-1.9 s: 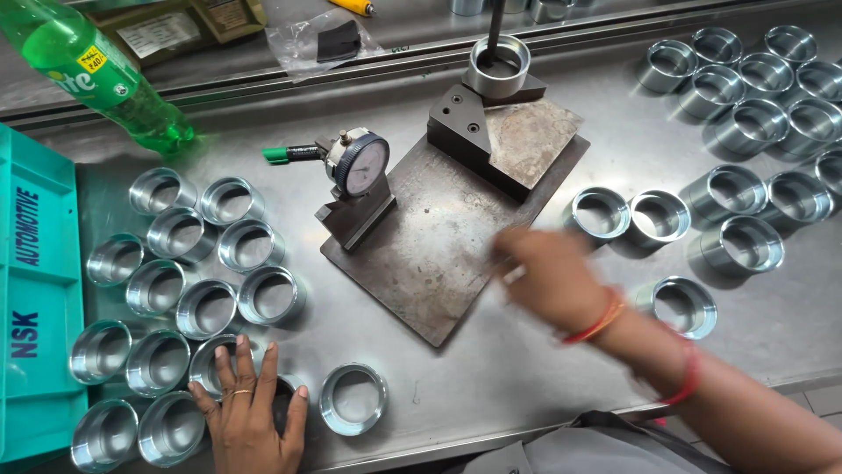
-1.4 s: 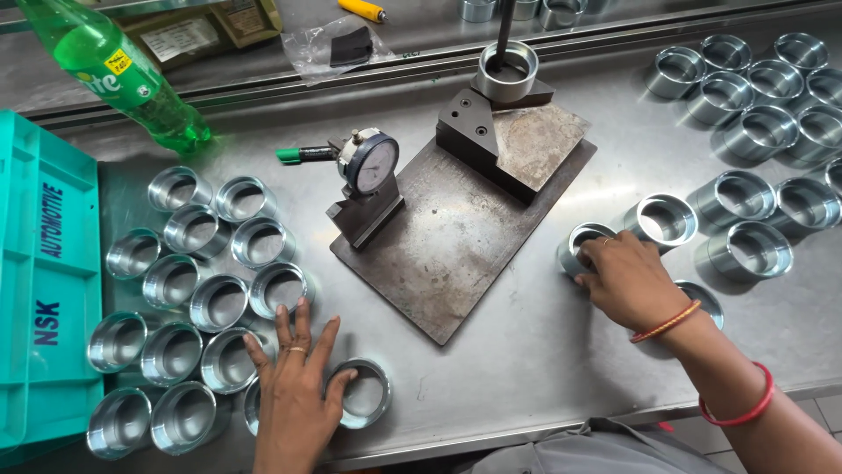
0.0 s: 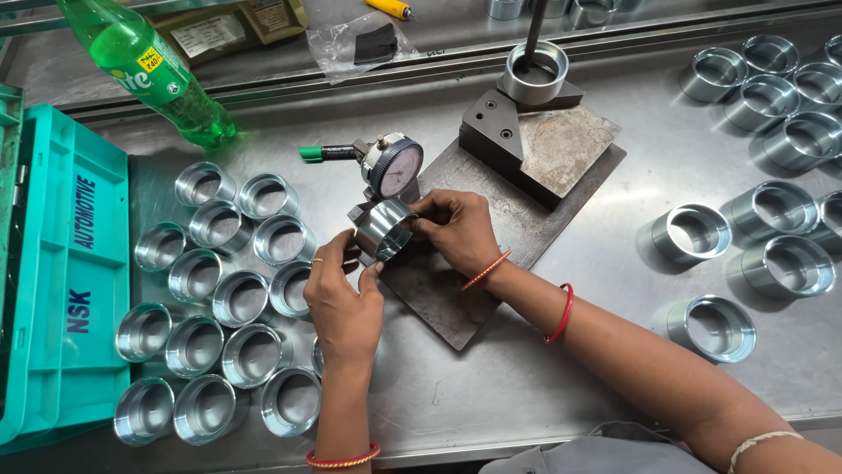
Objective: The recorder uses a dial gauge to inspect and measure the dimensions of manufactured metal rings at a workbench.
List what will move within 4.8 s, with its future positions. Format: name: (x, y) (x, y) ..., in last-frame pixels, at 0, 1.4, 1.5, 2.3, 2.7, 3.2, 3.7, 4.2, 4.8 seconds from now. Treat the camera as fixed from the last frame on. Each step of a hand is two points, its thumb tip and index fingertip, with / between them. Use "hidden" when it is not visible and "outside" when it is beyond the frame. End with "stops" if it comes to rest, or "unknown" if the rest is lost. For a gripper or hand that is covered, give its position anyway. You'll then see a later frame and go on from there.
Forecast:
shiny steel ring: (329, 355) (329, 355) (329, 355) (334, 349) (328, 338) (327, 329) (318, 335) stops
shiny steel ring: (384, 230) (402, 217) (402, 217) (432, 302) (407, 383) (401, 370) stops
shiny steel ring: (693, 234) (693, 234) (693, 234) (693, 234) (693, 234) (696, 226) (496, 264) (396, 235) (396, 225)
left hand: (377, 266)/(351, 233) (396, 240)/(359, 214) (396, 239)/(359, 215) (387, 329)/(336, 276) (355, 348)/(323, 299) (354, 327)/(323, 288) (453, 309)/(439, 257) (386, 269)/(366, 244) (391, 253)/(349, 217)
right hand: (413, 222)/(408, 213) (425, 216)/(419, 218) (426, 215)/(421, 217) (454, 276)/(443, 267) (427, 361)/(426, 354) (664, 258)/(682, 236) (514, 290)/(498, 258) (427, 228)/(413, 210) (423, 223)/(417, 214)

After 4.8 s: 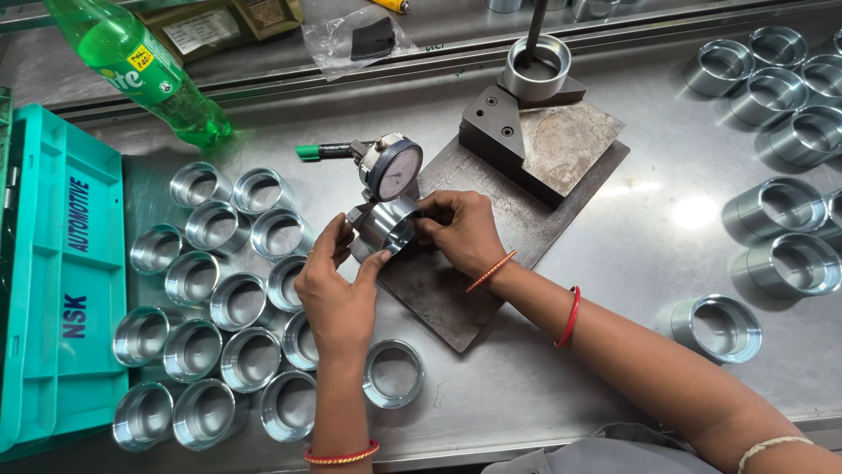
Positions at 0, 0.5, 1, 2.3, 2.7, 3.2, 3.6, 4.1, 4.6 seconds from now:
shiny steel ring: (392, 374) (392, 374) (392, 374) (391, 374) (376, 331) (366, 304) stops
shiny steel ring: (389, 225) (399, 218) (400, 217) (454, 340) (431, 399) (389, 374) stops
shiny steel ring: (718, 329) (718, 329) (718, 329) (718, 329) (718, 329) (718, 329) (692, 310) (427, 262) (383, 232)
left hand: (385, 254)/(341, 216) (398, 238)/(362, 210) (401, 232)/(364, 217) (387, 367)/(347, 301) (368, 306)/(333, 262) (354, 287)/(319, 245) (359, 270)/(331, 239) (411, 291)/(402, 259) (378, 264)/(355, 236)
right hand: (418, 221)/(412, 213) (420, 220)/(415, 217) (418, 221)/(416, 220) (463, 315)/(468, 305) (446, 370)/(455, 360) (550, 326)/(557, 297) (684, 347)/(686, 322) (451, 272)/(428, 237) (413, 223)/(405, 211)

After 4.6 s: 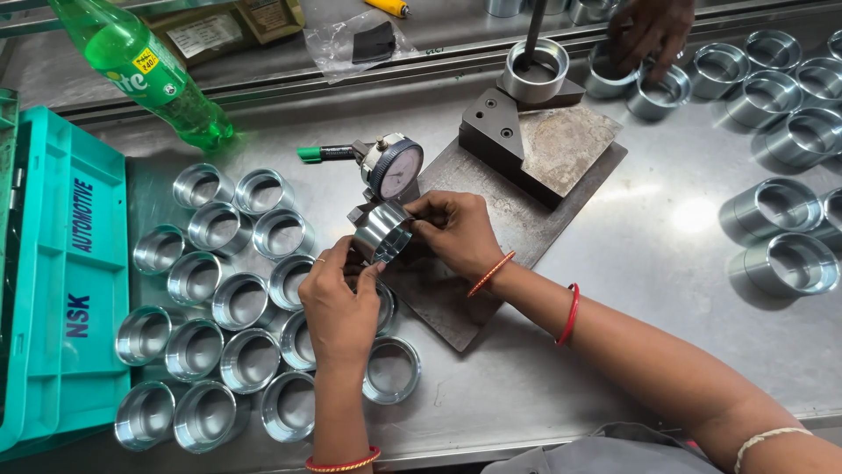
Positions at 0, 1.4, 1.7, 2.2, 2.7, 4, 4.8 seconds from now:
shiny steel ring: (291, 406) (291, 406) (291, 406) (291, 406) (291, 406) outside outside
shiny steel ring: (376, 308) (376, 308) (376, 308) (376, 308) (376, 308) (337, 312) (335, 304)
shiny steel ring: (389, 370) (389, 370) (389, 370) (389, 370) (361, 372) outside outside
shiny steel ring: (384, 233) (399, 220) (400, 220) (411, 220) (489, 362) (313, 312) (317, 296)
left hand: (379, 264)/(356, 237) (404, 237)/(362, 225) (407, 234)/(362, 224) (404, 247)/(347, 228) (387, 401)/(392, 361) outside outside
right hand: (414, 224)/(405, 213) (421, 221)/(416, 218) (419, 221)/(417, 218) (435, 214)/(430, 198) (492, 356)/(488, 335) (356, 330)/(282, 304) (348, 330)/(270, 289)

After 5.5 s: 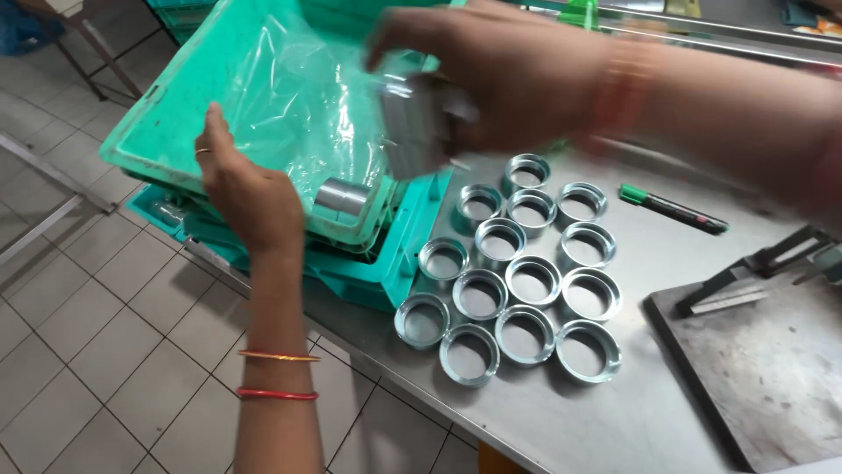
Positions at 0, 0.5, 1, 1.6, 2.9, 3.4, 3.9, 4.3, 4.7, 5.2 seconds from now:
shiny steel ring: (587, 350) (587, 350) (587, 350) (594, 363) (677, 266) (552, 137) (362, 128) (369, 174) (390, 152) (390, 152)
shiny steel ring: (403, 128) (263, 177) (271, 177) (281, 176) stops
shiny steel ring: (439, 121) (284, 181) (306, 182) stops
shiny steel ring: (470, 354) (470, 354) (470, 354) (453, 361) (393, 240) (214, 169) (232, 176) (234, 172) (245, 170) (251, 164)
shiny steel ring: (525, 334) (525, 334) (525, 334) (525, 334) (430, 238) (242, 176) (253, 182) (266, 169) stops
shiny steel ring: (589, 294) (589, 294) (589, 294) (589, 294) (633, 256) (515, 139) (343, 146) (344, 170) (365, 146) (365, 146)
shiny steel ring: (533, 280) (533, 280) (533, 280) (533, 280) (533, 280) (533, 280) (533, 280) (533, 280) (534, 286) (599, 250)
left hand: (252, 170)/(216, 108) (258, 162)/(185, 88) (279, 151)/(275, 144) (463, 411)/(482, 363) (412, 273)/(422, 202) (234, 143)/(210, 132) (227, 134)/(215, 130) (220, 131)/(212, 127) (237, 133)/(229, 129) (237, 128)/(227, 123)
right hand: (444, 155)/(381, 68) (273, 171)/(265, 164) (483, 67)/(466, 61) (614, 408)/(578, 387) (662, 310)/(613, 216) (553, 176)/(480, 87) (363, 126)/(303, 125) (364, 154)/(330, 173) (564, 285)/(534, 275) (600, 294)/(572, 259)

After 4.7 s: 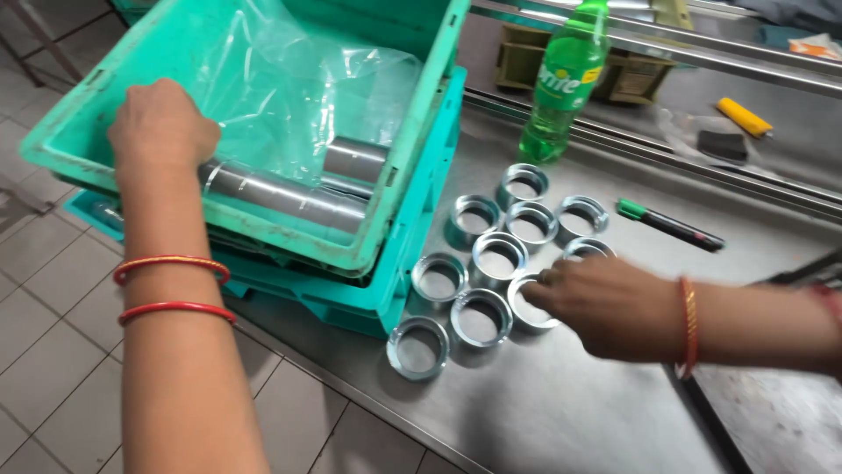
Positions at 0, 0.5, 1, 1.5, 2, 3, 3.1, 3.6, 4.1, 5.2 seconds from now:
shiny steel ring: (207, 172) (219, 166) (218, 178) (207, 171) (203, 166) (214, 166) (214, 167) (207, 166) (198, 156) (207, 167)
shiny steel ring: (533, 303) (607, 266) (612, 270) (392, 63) (317, 143) stops
shiny steel ring: (588, 257) (588, 257) (602, 293) (348, 70) (287, 138) (293, 133) stops
shiny steel ring: (580, 219) (580, 219) (580, 219) (580, 219) (580, 219) (559, 195) (548, 194) (631, 164) (253, 42) (264, 125)
shiny steel ring: (530, 224) (530, 224) (530, 224) (530, 224) (530, 224) (530, 224) (540, 215) (589, 166) (268, 75) (251, 114)
shiny steel ring: (524, 186) (524, 186) (524, 186) (524, 186) (524, 186) (524, 186) (524, 186) (524, 186) (524, 186) (543, 202)
left hand: (197, 131)/(186, 125) (197, 124)/(184, 118) (198, 130)/(180, 123) (180, 117)/(166, 112) (172, 108)/(164, 105) (196, 122)/(187, 116) (194, 121)/(183, 117) (186, 115)/(177, 115) (163, 95)/(166, 97) (206, 115)/(228, 82)
right hand: (571, 308)/(538, 295) (605, 314)/(577, 278) (620, 301)/(573, 240) (415, 107)/(309, 10) (300, 140)/(283, 156) (565, 227)/(537, 186) (561, 235)/(520, 191) (630, 196)/(577, 121) (295, 74)/(219, 26) (553, 214)/(524, 174)

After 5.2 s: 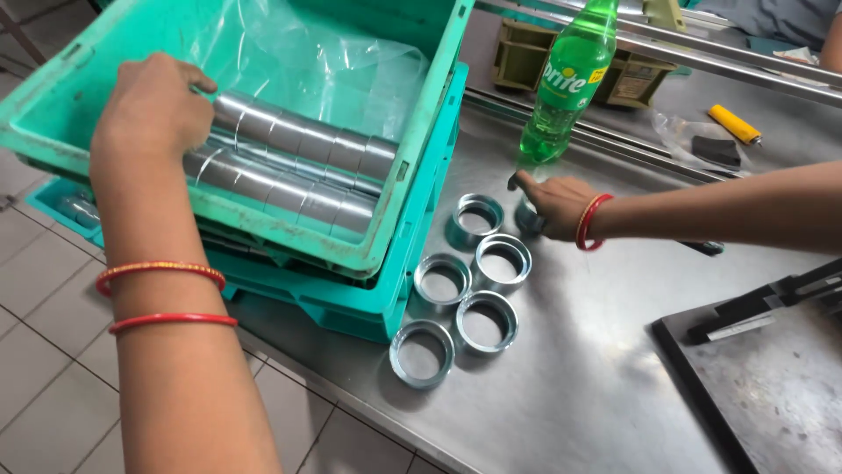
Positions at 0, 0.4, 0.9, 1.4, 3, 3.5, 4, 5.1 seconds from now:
shiny steel ring: (230, 112) (216, 112) (205, 111) (206, 105) (217, 135) hidden hidden hidden
shiny steel ring: (535, 211) (506, 242) (577, 227) (372, 48) (393, 132) (393, 132) hidden hidden
shiny steel ring: (503, 262) (498, 263) (545, 226) (355, 70) (361, 125) (361, 125) hidden hidden
left hand: (179, 111)/(205, 76) (162, 112)/(187, 82) (166, 104)/(181, 83) (161, 100)/(178, 86) (176, 117)/(182, 107) unknown
right hand: (544, 223)/(515, 181) (524, 279)/(474, 246) (573, 252)/(505, 176) (406, 56)/(340, 33) (475, 67)/(470, 57) outside outside outside

